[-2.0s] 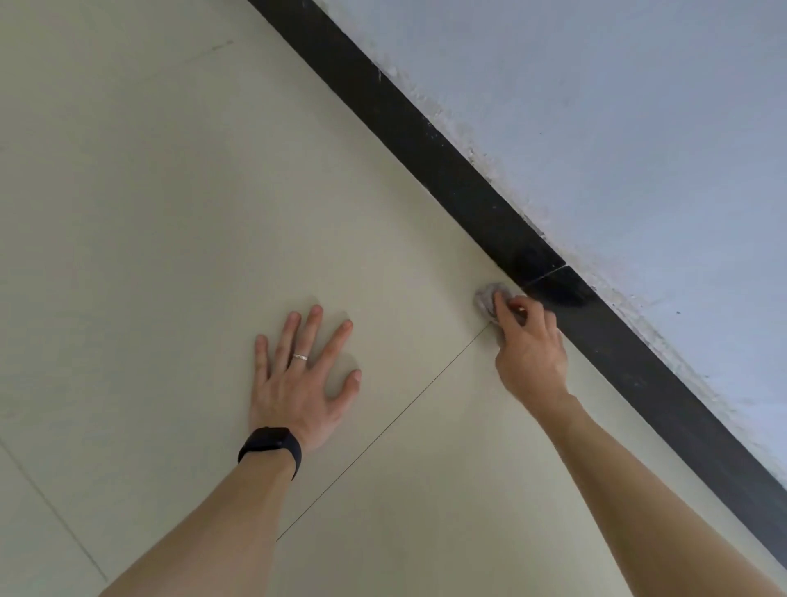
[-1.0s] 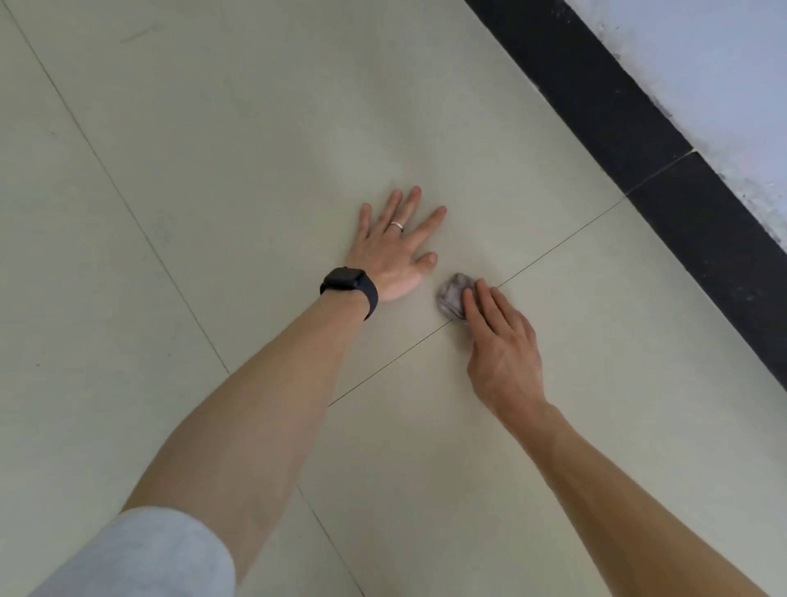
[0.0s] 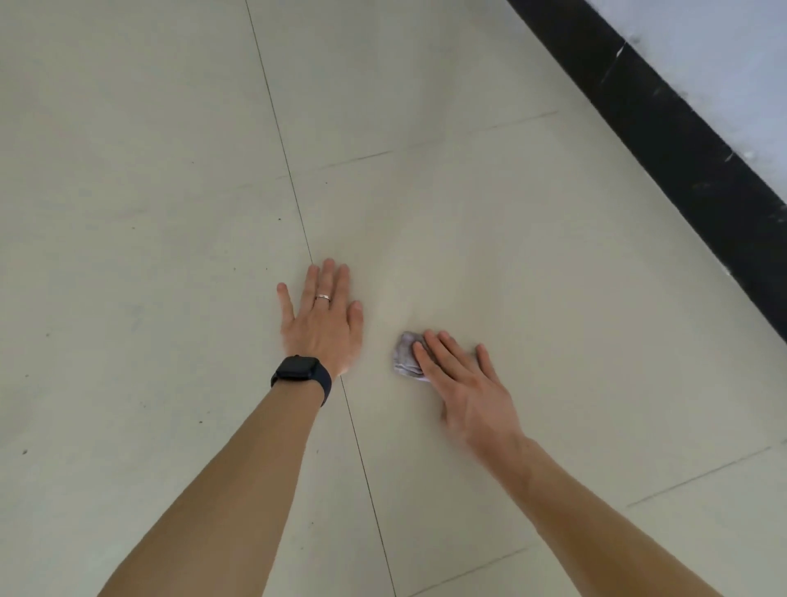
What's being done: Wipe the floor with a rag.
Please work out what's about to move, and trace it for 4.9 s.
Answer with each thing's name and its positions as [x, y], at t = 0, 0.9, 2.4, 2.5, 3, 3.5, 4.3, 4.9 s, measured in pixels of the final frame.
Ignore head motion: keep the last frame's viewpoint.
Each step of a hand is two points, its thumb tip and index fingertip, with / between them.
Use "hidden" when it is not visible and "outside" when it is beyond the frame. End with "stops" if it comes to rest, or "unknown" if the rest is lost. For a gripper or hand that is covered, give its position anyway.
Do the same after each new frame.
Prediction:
small gray rag: [413, 354] [399, 185] [603, 156] [570, 155] [582, 180] [488, 237] [694, 268] [553, 213]
left hand: [352, 300]/[339, 264] [342, 289]/[325, 259] [462, 240]/[445, 213] [463, 240]/[446, 211] [463, 234]/[446, 200] [455, 235]/[448, 202] stops
right hand: [459, 395]/[423, 353] [419, 210]/[411, 171] [609, 187]/[622, 148] [580, 185]/[586, 146] [600, 206]/[586, 174] [510, 251]/[490, 235] [694, 296]/[704, 258] [556, 235]/[560, 201]

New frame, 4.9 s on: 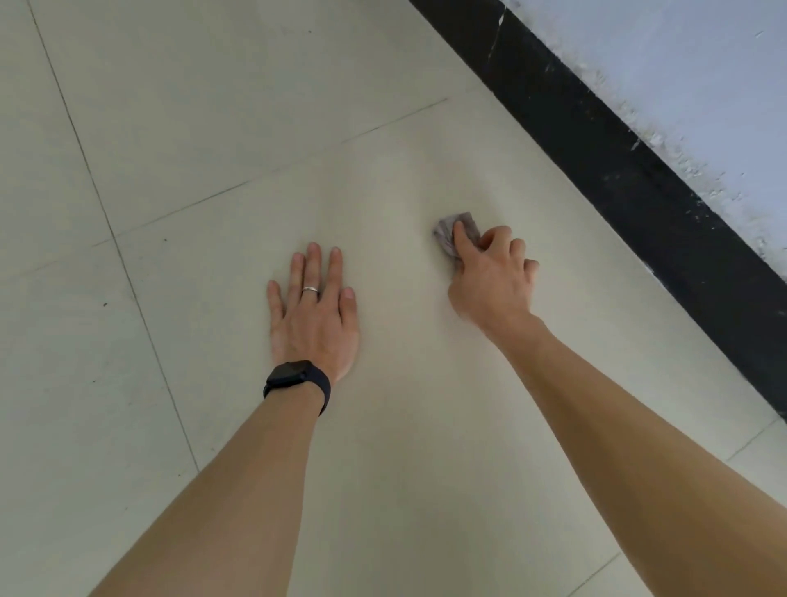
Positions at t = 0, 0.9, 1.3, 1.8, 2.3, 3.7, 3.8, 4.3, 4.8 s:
small gray rag: [455, 236] [507, 436] [654, 407] [667, 351] [586, 491] outside outside outside outside
left hand: [341, 288]/[329, 247] [345, 291]/[333, 253] [483, 419]/[470, 363] [508, 443]/[489, 383] [509, 440]/[490, 382] [513, 455]/[493, 398] [537, 512]/[528, 452] outside outside
right hand: [463, 263]/[461, 219] [535, 478]/[515, 425] [662, 449]/[672, 392] [664, 387]/[685, 338] [607, 577]/[596, 492] outside outside outside outside

